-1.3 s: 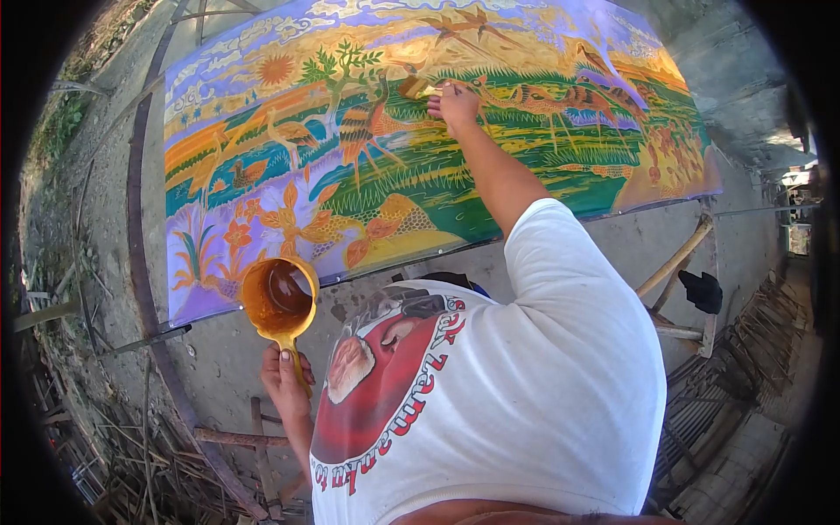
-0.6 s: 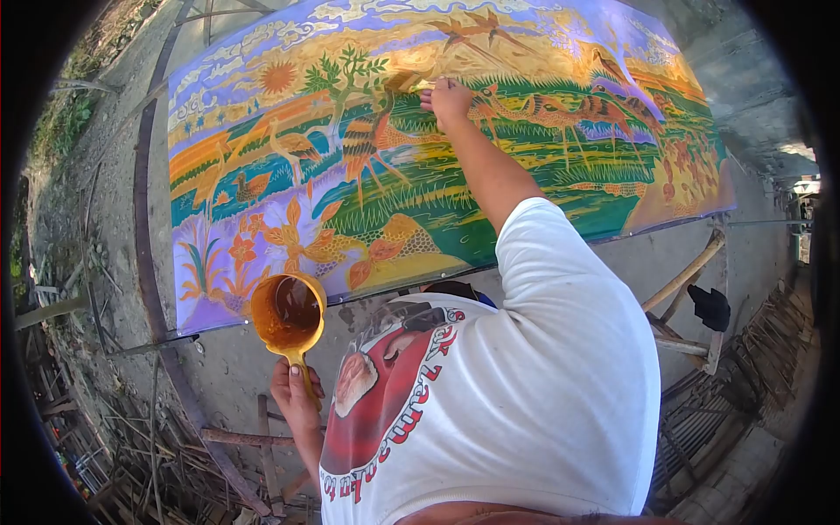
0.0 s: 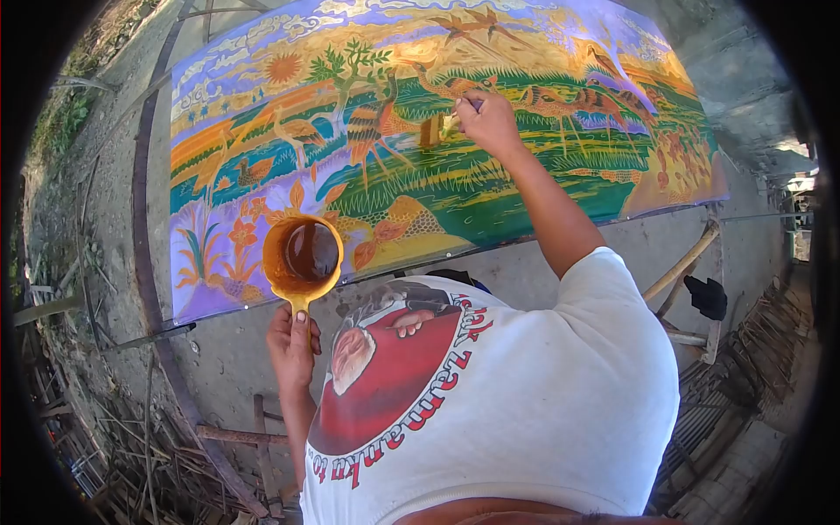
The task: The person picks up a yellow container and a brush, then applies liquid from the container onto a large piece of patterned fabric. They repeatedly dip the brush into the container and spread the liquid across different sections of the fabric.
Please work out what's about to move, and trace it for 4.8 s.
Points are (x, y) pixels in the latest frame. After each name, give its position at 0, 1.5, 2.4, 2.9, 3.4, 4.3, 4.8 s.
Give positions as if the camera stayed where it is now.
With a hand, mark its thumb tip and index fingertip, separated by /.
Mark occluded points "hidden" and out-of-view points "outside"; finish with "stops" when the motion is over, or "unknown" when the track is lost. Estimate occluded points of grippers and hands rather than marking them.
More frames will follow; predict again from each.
yellow plastic dipper with handle: (303, 261) (254, 261) (226, 278) (223, 281) (222, 283) (212, 297) (210, 292)
flat paintbrush with yellow handle: (448, 123) (345, 122) (306, 118) (309, 109) (300, 102) (308, 108) (281, 118)
left hand: (298, 306)/(305, 303) (249, 305)/(259, 303) (224, 321)/(235, 318) (220, 323)/(231, 320) (221, 325)/(232, 321) (212, 339)/(223, 333) (211, 334)/(221, 330)
right hand: (461, 97)/(460, 104) (362, 110)/(356, 116) (323, 105)/(316, 111) (322, 100)/(316, 104) (311, 94)/(305, 99) (319, 98)/(314, 102) (290, 109)/(285, 114)

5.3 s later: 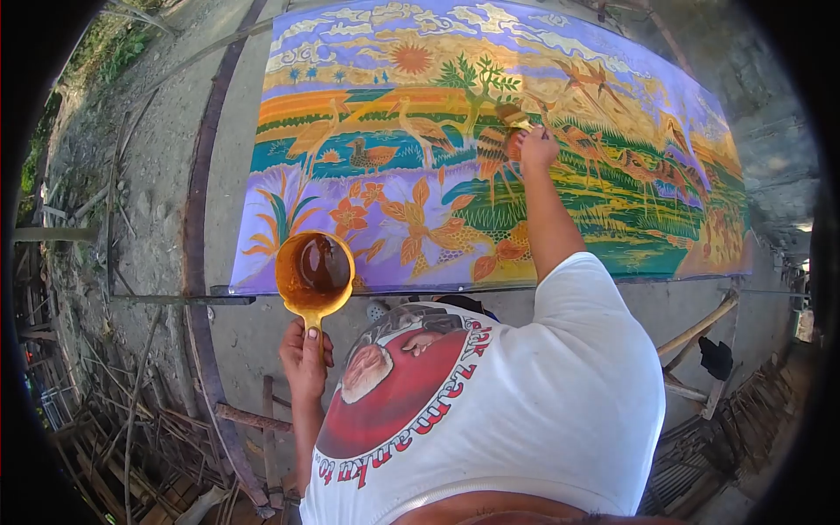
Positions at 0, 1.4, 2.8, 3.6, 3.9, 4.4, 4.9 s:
yellow plastic dipper with handle: (315, 276) (344, 212) (218, 250) (191, 277) (192, 275) (192, 273) (199, 273)
flat paintbrush with yellow handle: (521, 123) (416, 171) (336, 115) (270, 119) (269, 114) (342, 124) (301, 131)
left hand: (311, 322)/(318, 316) (333, 245)/(337, 243) (208, 290)/(219, 286) (186, 320)/(196, 315) (187, 318)/(197, 313) (188, 316)/(198, 311) (195, 316)/(206, 311)
right hand: (538, 122)/(532, 122) (472, 178)/(450, 174) (354, 107)/(348, 109) (281, 107)/(277, 112) (277, 99)/(275, 105) (360, 116)/(353, 119) (314, 119)/(311, 123)

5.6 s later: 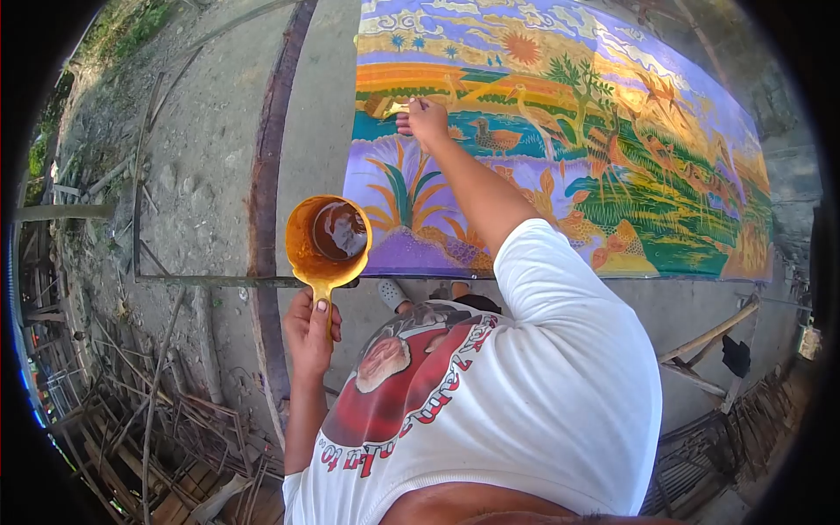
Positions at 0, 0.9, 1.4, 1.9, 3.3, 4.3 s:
yellow plastic dipper with handle: (328, 243) (352, 199) (370, 151) (310, 198) (275, 261) (284, 258)
flat paintbrush with yellow handle: (394, 108) (365, 201) (448, 103) (544, 126) (414, 106) (412, 108)
left hand: (322, 295)/(329, 289) (346, 244)/(349, 245) (363, 184)/(365, 197) (303, 240)/(314, 248) (278, 308)/(290, 301) (289, 305)/(301, 299)
right hand: (412, 95)/(404, 100) (364, 179)/(366, 171) (494, 99)/(472, 101) (567, 127)/(556, 126) (434, 90)/(424, 97) (431, 85)/(423, 92)

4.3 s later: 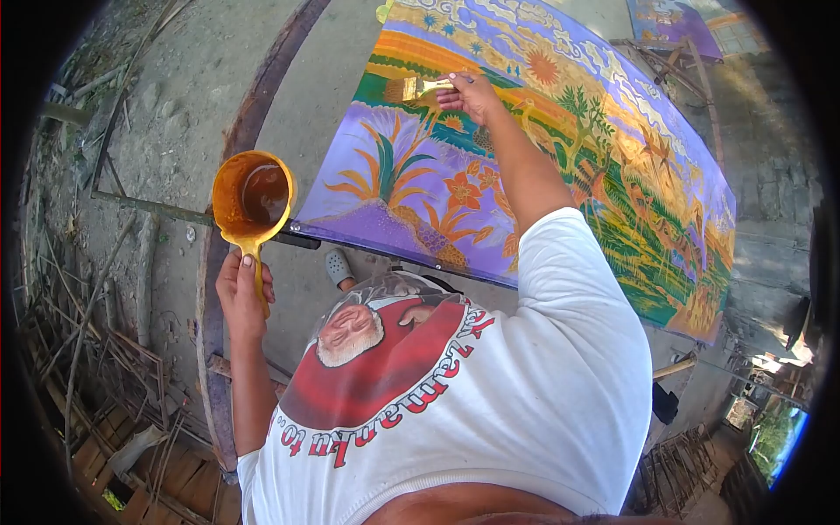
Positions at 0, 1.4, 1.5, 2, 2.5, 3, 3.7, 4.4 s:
yellow plastic dipper with handle: (253, 199) (280, 188) (282, 189) (300, 182) (310, 178) (347, 172) (490, 173) (508, 142)
flat paintbrush with yellow handle: (423, 87) (491, 139) (506, 143) (519, 149) (518, 148) (532, 152) (599, 155) (591, 163)
left hand: (247, 251)/(259, 249) (268, 241)/(279, 238) (270, 242)/(281, 237) (282, 234)/(293, 233) (290, 229)/(300, 227) (319, 218)/(328, 221) (459, 194)/(449, 201) (486, 159)/(471, 167)
right hand: (450, 71)/(438, 76) (519, 121)/(509, 126) (533, 127)/(522, 132) (549, 138)/(539, 140) (548, 147)/(536, 148) (559, 155)/(547, 154) (639, 165)/(623, 157) (620, 186)/(607, 177)

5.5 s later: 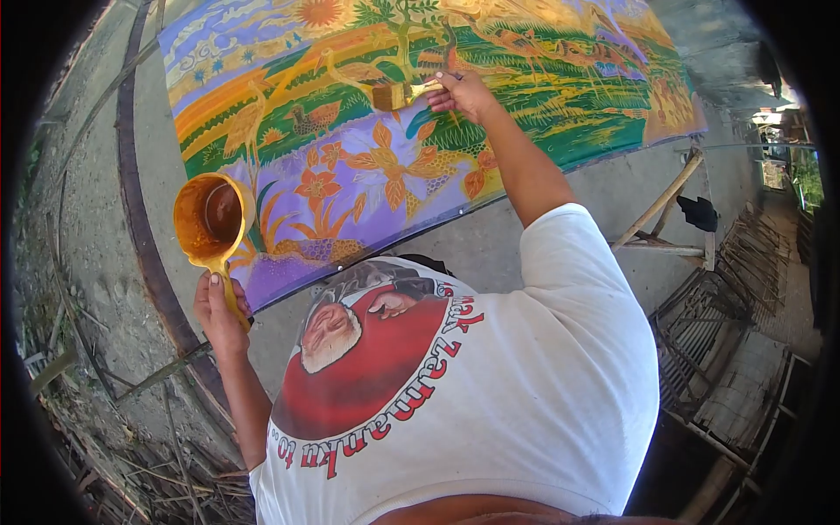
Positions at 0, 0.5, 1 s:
yellow plastic dipper with handle: (213, 220) (217, 218) (227, 204)
flat paintbrush with yellow handle: (411, 92) (487, 64) (495, 88)
right hand: (437, 70)/(427, 78) (511, 53)/(507, 57) (526, 79)/(515, 84)

